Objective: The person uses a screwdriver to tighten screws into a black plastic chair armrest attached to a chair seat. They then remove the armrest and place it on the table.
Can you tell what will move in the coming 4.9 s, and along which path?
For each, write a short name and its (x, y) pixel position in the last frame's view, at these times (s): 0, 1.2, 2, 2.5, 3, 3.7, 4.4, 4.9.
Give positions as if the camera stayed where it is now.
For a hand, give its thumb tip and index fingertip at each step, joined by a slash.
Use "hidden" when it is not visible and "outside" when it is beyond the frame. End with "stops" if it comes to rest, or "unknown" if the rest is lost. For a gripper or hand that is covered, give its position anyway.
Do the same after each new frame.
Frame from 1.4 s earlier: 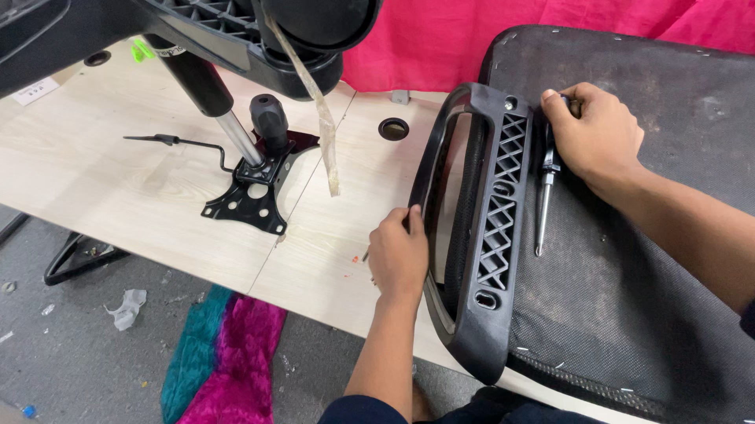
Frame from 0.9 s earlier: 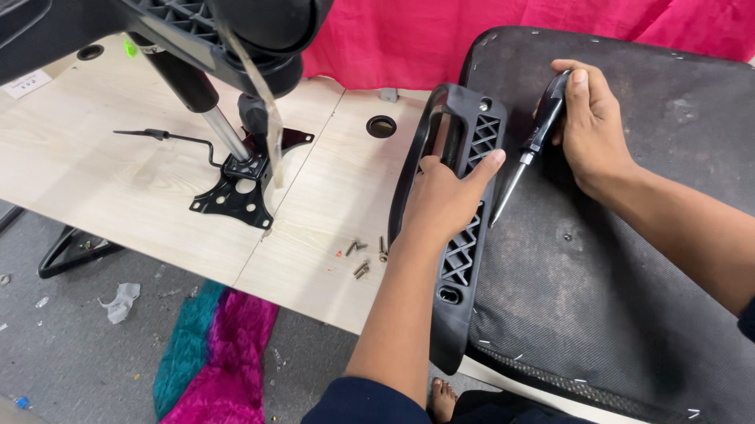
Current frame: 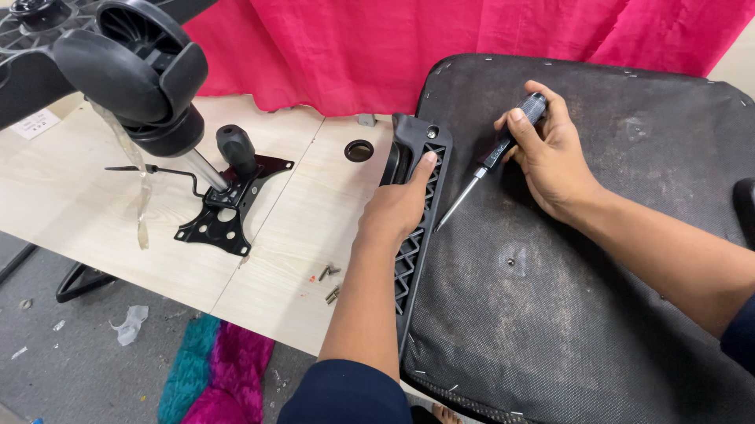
black-handled screwdriver: (492, 160) (490, 124) (474, 46) (475, 83) (488, 71) (482, 67) (460, 52) (455, 47)
right hand: (514, 112)/(526, 84) (509, 77)/(517, 31) (477, 22)/outside (472, 70)/(499, 17) (484, 40)/outside (476, 38)/outside (444, 11)/outside (444, 8)/outside

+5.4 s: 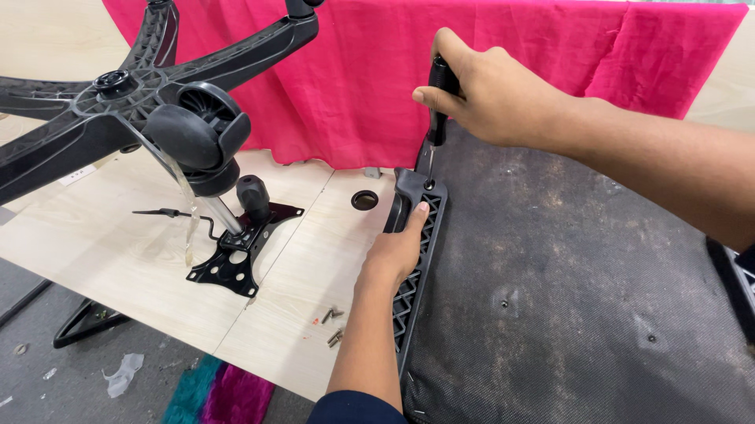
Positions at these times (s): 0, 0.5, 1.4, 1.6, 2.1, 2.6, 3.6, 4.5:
black plastic lattice armrest: (409, 279) (406, 280) (405, 267) stops
left hand: (425, 205)/(399, 240) (424, 206)/(398, 242) (435, 190)/(402, 220) (437, 192)/(405, 213) (437, 190)/(403, 210) (437, 190)/(405, 209) (436, 190)/(410, 211) (438, 192)/(414, 210)
right hand: (422, 98)/(453, 71) (445, 95)/(447, 69) (436, 85)/(457, 77) (439, 83)/(457, 77) (432, 85)/(460, 77) (428, 94)/(439, 65) (410, 92)/(437, 79) (415, 94)/(434, 78)

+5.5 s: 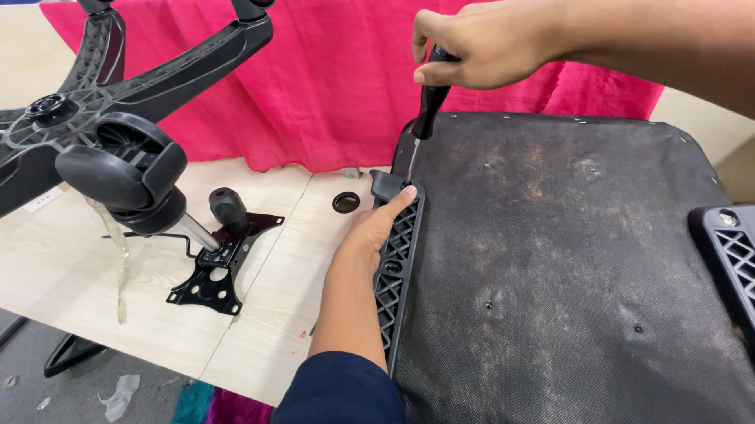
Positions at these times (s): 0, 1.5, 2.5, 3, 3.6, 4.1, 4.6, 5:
black-handled screwdriver: (426, 115) (399, 120) (418, 117) (418, 127) (422, 137) stops
right hand: (421, 79)/(436, 56) (367, 95)/(387, 70) (412, 98)/(409, 64) (402, 113)/(435, 128) (416, 135)/(432, 135) (424, 135)/(428, 134) (423, 143)/(423, 132) (424, 154)/(406, 140)

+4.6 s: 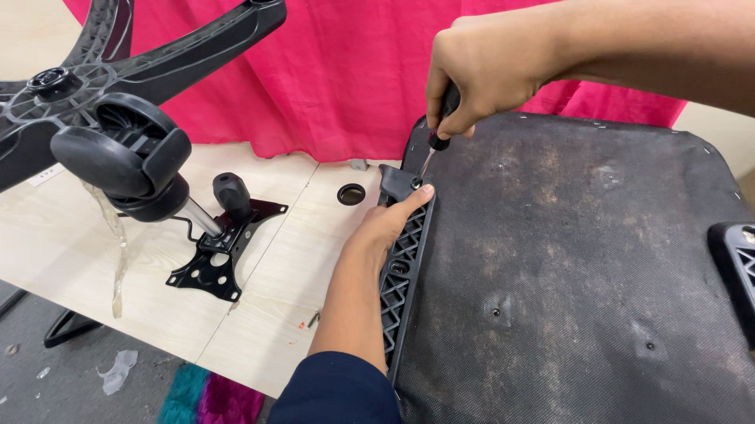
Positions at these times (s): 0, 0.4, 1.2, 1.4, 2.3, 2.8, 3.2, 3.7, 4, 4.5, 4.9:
black-handled screwdriver: (442, 132) (440, 133) (452, 139) (448, 140) (446, 141) (452, 131) (428, 124) (418, 117) (421, 114) (416, 112) (406, 117)
right hand: (443, 140)/(442, 128) (443, 151)/(424, 136) (451, 128)/(480, 142) (447, 133)/(473, 137) (452, 127)/(445, 120) (454, 94)/(469, 70) (408, 129)/(412, 62) (400, 117)/(398, 59) (415, 108)/(403, 64) (399, 84)/(388, 31) (388, 90)/(373, 51)

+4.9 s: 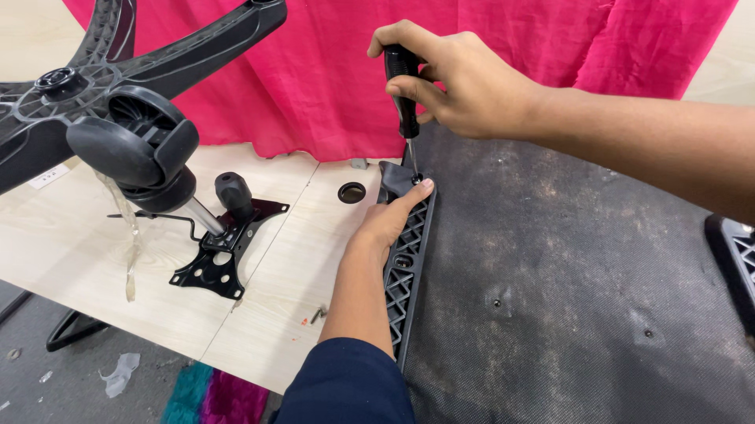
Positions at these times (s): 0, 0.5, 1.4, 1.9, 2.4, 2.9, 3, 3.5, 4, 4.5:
black-handled screwdriver: (407, 112) (433, 107) (435, 109) (429, 113) (419, 119) (423, 113) (426, 113) (428, 113) (434, 114) (423, 111)
left hand: (433, 187)/(404, 207) (432, 187)/(401, 208) (431, 188)/(401, 205) (432, 186)/(402, 203) (431, 186)/(399, 204) (432, 186)/(400, 200) (431, 185)/(400, 198) (431, 187)/(403, 203) (431, 188)/(424, 208) (429, 186)/(429, 203)
right hand: (389, 86)/(374, 47) (420, 68)/(422, 49) (413, 72)/(442, 62) (423, 89)/(430, 66) (399, 80)/(416, 75) (400, 72)/(431, 66) (410, 74)/(447, 71) (418, 75)/(421, 62) (421, 68)/(434, 64) (399, 66)/(432, 70)

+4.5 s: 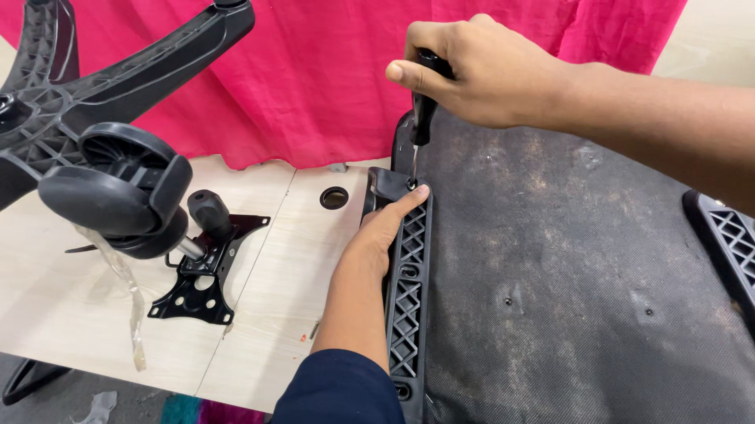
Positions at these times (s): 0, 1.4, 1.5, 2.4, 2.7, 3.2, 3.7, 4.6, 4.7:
black-handled screwdriver: (422, 118) (432, 127) (437, 128) (419, 127) (416, 128) (429, 126) (419, 125) (443, 124) (445, 124)
right hand: (398, 74)/(429, 76) (431, 102)/(438, 91) (427, 95)/(449, 98) (407, 93)/(429, 89) (408, 96)/(410, 83) (419, 87)/(431, 82) (404, 89)/(429, 82) (431, 88)/(453, 84) (439, 88)/(457, 81)

